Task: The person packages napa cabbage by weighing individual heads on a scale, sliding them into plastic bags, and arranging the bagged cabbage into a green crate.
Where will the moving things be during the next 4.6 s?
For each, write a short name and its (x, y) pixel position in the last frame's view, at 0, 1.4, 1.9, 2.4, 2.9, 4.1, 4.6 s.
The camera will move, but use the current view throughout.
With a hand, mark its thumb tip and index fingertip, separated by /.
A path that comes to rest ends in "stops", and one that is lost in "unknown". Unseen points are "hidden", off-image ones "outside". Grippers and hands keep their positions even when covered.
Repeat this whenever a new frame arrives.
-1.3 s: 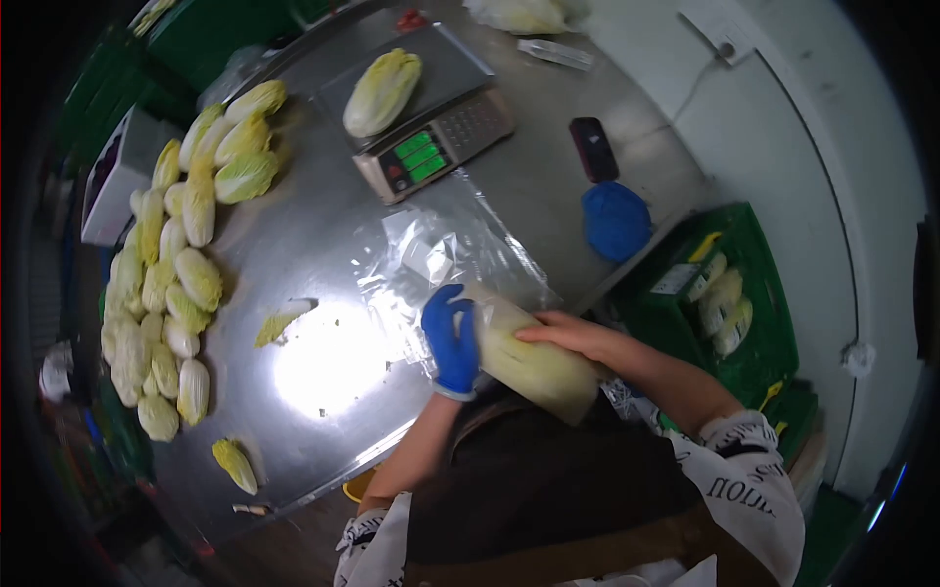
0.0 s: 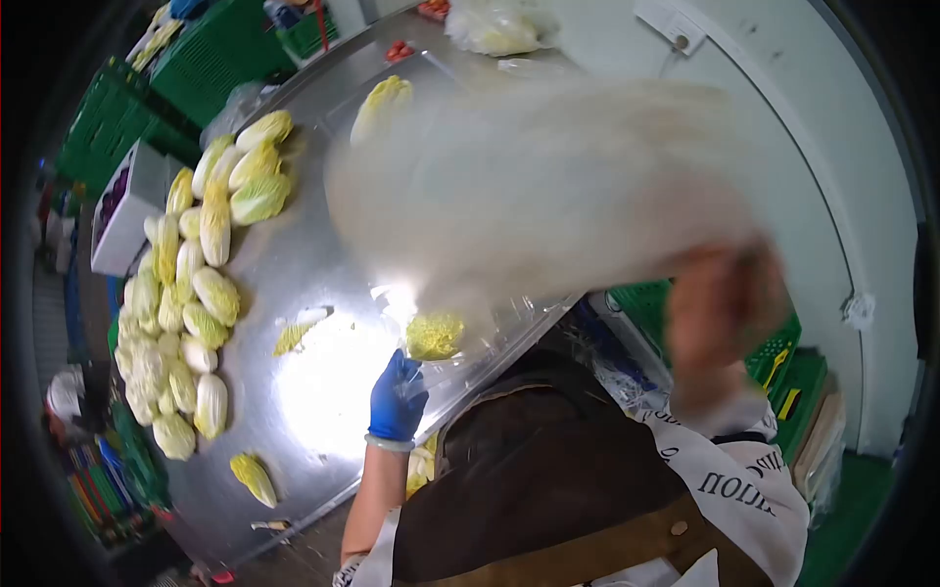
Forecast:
napa cabbage: (435, 335) (466, 376) (464, 383) (474, 380) (464, 368) (759, 328) (744, 300)
clear plastic bag: (436, 323) (486, 398) (493, 410) (480, 388) (466, 373) (756, 330) (744, 302)
translucent plastic sheet: (536, 191) (514, 180) stops
left hand: (395, 356)/(409, 365) (491, 457)/(495, 450) (484, 467)/(458, 458) (444, 424)/(459, 429) (465, 412)/(457, 406) (620, 298)/(621, 311) (502, 312)/(480, 304)
right hand: (649, 279)/(639, 251) (533, 475)/(527, 468) (578, 389)/(552, 385) (502, 357)/(519, 373) (508, 405)/(480, 397) (757, 334)/(763, 334) (756, 280)/(765, 267)

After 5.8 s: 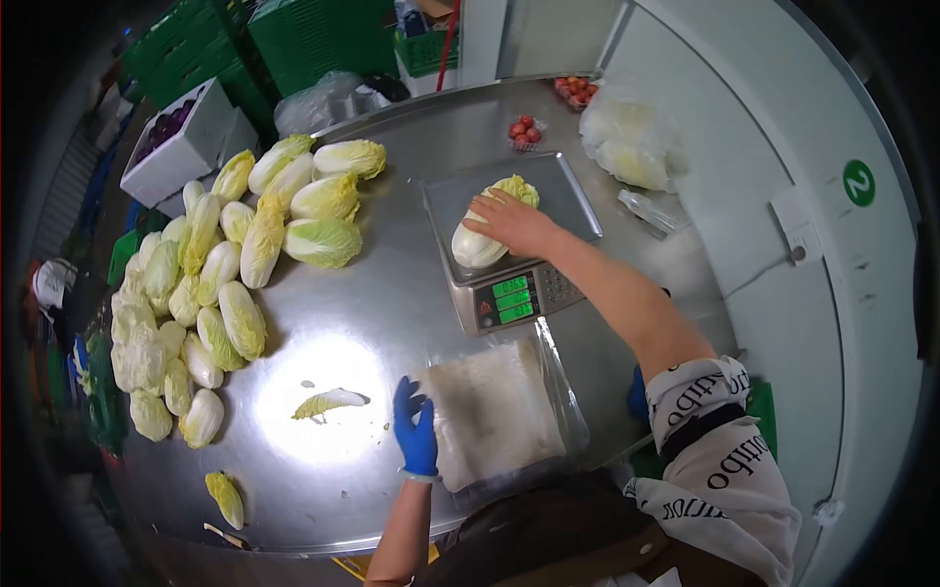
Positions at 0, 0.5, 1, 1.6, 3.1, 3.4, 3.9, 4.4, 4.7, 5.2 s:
napa cabbage: (493, 222) (470, 405) (480, 470) (489, 479) (403, 526) (392, 516) (379, 485) (330, 474) (377, 396) (361, 414)
cabbage leaf: hidden hidden hidden hidden hidden (363, 564) outside hidden hidden hidden
left hand: (430, 404)/(406, 380) (436, 415)/(440, 389) (441, 493)/(423, 456) (451, 504)/(420, 465) (362, 543)/(345, 515) (346, 564)/(333, 530) outside (315, 512)/(300, 479) (237, 386)/(217, 374) (233, 353)/(202, 343)
right hand: (499, 238)/(468, 218) (482, 399)/(469, 327) (469, 485)/(457, 433) (469, 507)/(455, 455) (378, 552)/(340, 517) (366, 540)/(336, 500) (349, 486)/(347, 453) (322, 502)/(306, 445) (362, 431)/(368, 385) (341, 438)/(351, 399)

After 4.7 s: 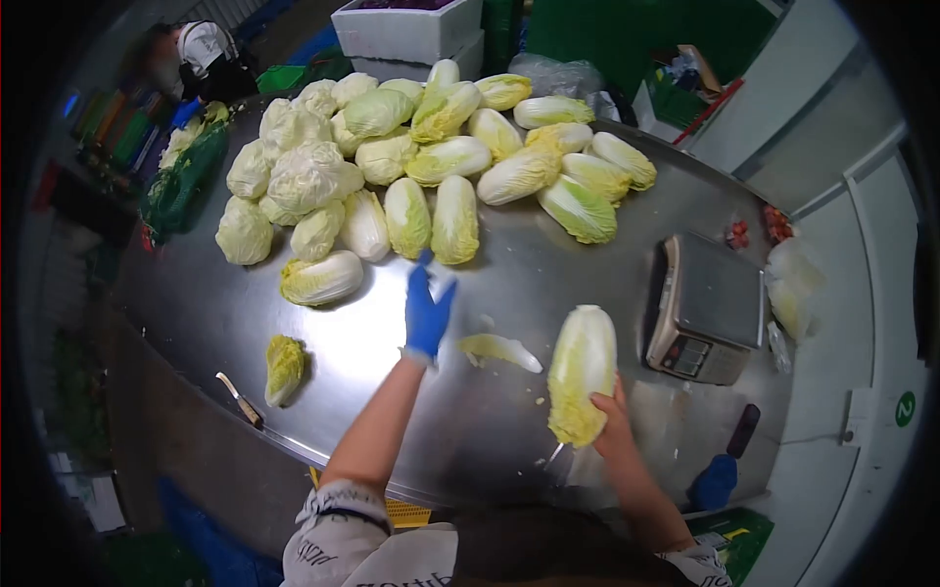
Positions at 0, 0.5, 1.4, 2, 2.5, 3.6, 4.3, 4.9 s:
napa cabbage: (582, 374) (543, 376) (587, 413) (611, 396) (633, 418) (645, 416) (691, 468) (679, 452)
pale green napa cabbage: (408, 217) (414, 222) (445, 341) stops
yellow-tipped napa cabbage: (519, 175) (519, 175) (519, 175) (563, 277) (555, 288) stops
napa cabbage: (596, 175) (596, 175) (596, 175) (596, 175) (596, 175) (699, 274) (732, 324) (663, 384)
left hand: (453, 284)/(427, 256) (427, 243)/(396, 211) (523, 213)/(508, 165) (566, 302)/(564, 244) (609, 206)/(612, 176) (687, 296)/(716, 262) (740, 304)/(737, 258) (648, 382)/(656, 376)
right hand: (591, 402)/(601, 363) (550, 397)/(562, 364) (594, 434)/(605, 400) (623, 413)/(629, 386) (650, 435)/(645, 414) (662, 437)/(658, 410) (705, 487)/(703, 461) (684, 471)/(701, 440)

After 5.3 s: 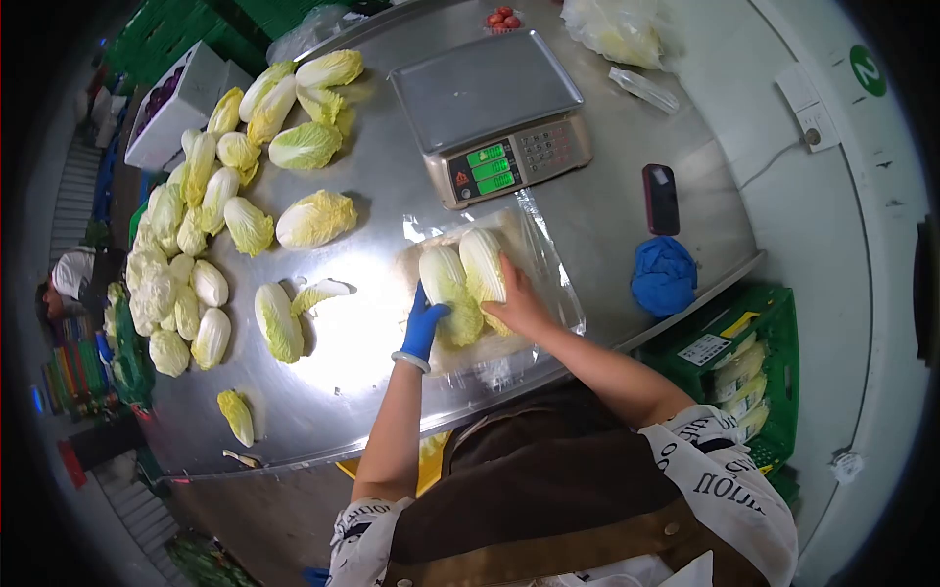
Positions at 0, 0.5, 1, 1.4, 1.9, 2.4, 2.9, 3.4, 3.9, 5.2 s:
translucent plastic sheet: (467, 293) (472, 301) (474, 303) (476, 298) (540, 330) (602, 402) (594, 406) (596, 405) (593, 406) (491, 396)
napa cabbage: (488, 277) (498, 280) (490, 281) (499, 267) (545, 305) (609, 396) (604, 401) (605, 401) (606, 403) (507, 375)
napa cabbage: (448, 293) (442, 295) (447, 293) (456, 286) (522, 337) (587, 413) (583, 414) (587, 413) (591, 416) (462, 391)
clear plastic bag: hidden hidden hidden hidden (464, 288) (495, 298) (503, 303) (509, 317) (531, 327) (482, 363)
left hand: (449, 308)/(432, 275) (408, 288)/(417, 288) (432, 290)/(425, 283) (461, 298)/(438, 289) (510, 318)/(522, 318) (520, 349)/(521, 342) (518, 358)/(519, 355) (541, 368)/(544, 364) (583, 392)/(595, 372) (430, 392)/(452, 379)
right hand: (484, 305)/(505, 255) (505, 277)/(524, 244) (492, 276)/(508, 253) (468, 279)/(508, 238) (531, 342)/(531, 268) (613, 422)/(617, 359) (606, 421)/(599, 353) (605, 399)/(611, 362) (593, 389)/(588, 345) (549, 387)/(560, 388)

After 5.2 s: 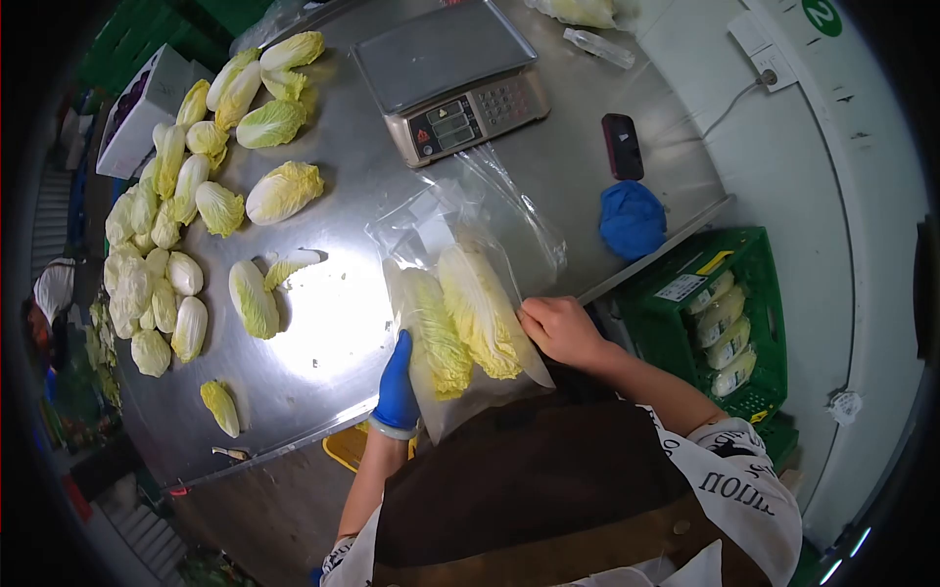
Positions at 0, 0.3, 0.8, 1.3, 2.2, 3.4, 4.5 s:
translucent plastic sheet: (467, 345) (460, 348) (464, 355) (475, 297) (576, 180) stops
napa cabbage: (479, 313) (472, 317) (469, 308) (459, 297) (445, 323) (499, 342) (497, 347)
napa cabbage: (435, 333) (428, 339) (428, 312) (417, 319) (407, 346) (453, 360) (452, 362)
clear plastic bag: (452, 301) (445, 306) (448, 316) (436, 311) (431, 334) (490, 370) (475, 356)
left hand: (403, 335)/(425, 324) (400, 349)/(422, 341) (391, 353)/(403, 353) (387, 358)/(403, 372) (377, 365)/(391, 374) (464, 437)/(475, 433) (435, 380)/(440, 390)
right hand: (522, 317)/(534, 318) (515, 333)/(525, 333) (515, 304)/(515, 322) (532, 282)/(533, 273) (464, 277)/(462, 264) (585, 431)/(586, 424) (537, 339)/(540, 356)

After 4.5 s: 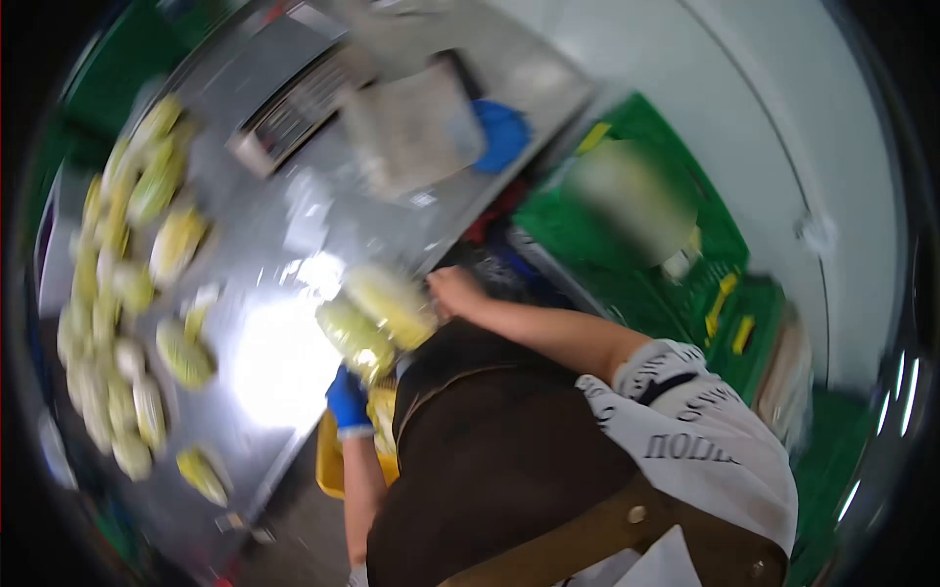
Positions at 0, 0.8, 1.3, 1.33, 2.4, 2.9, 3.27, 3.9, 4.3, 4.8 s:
translucent plastic sheet: (414, 129) (414, 129) (414, 129) (414, 129) (414, 129) (386, 129) (330, 208) (296, 218) stops
napa cabbage: (391, 305) (456, 265) (562, 199) (565, 202) (613, 175) hidden hidden hidden hidden hidden
napa cabbage: (354, 338) (412, 244) (549, 201) (550, 202) (614, 208) hidden hidden hidden hidden hidden
clear plastic bag: (374, 323) (439, 260) (558, 205) (560, 207) (613, 193) hidden hidden hidden hidden hidden
napa cabbage: (148, 412) (148, 412) (148, 412) (148, 412) (148, 412) (148, 412) (145, 413) (141, 407) (113, 300) (243, 77)
left hand: (350, 363)/(360, 373) (407, 290)/(391, 246) (543, 203)/(548, 204) (543, 202)/(551, 205) (423, 278)/(394, 267) (213, 359)/(189, 358) (153, 401)/(128, 391) (140, 407)/(118, 406) (88, 334)/(95, 308) (183, 296)/(189, 287)
right hand: (424, 280)/(437, 298) (557, 193)/(524, 190) (584, 191)/(589, 183) (587, 198)/(592, 186) (599, 161)/(601, 140) (466, 119)/(461, 106) (379, 200)/(376, 169) (202, 337)/(188, 335) (134, 312)/(126, 261) (253, 69)/(275, 43)

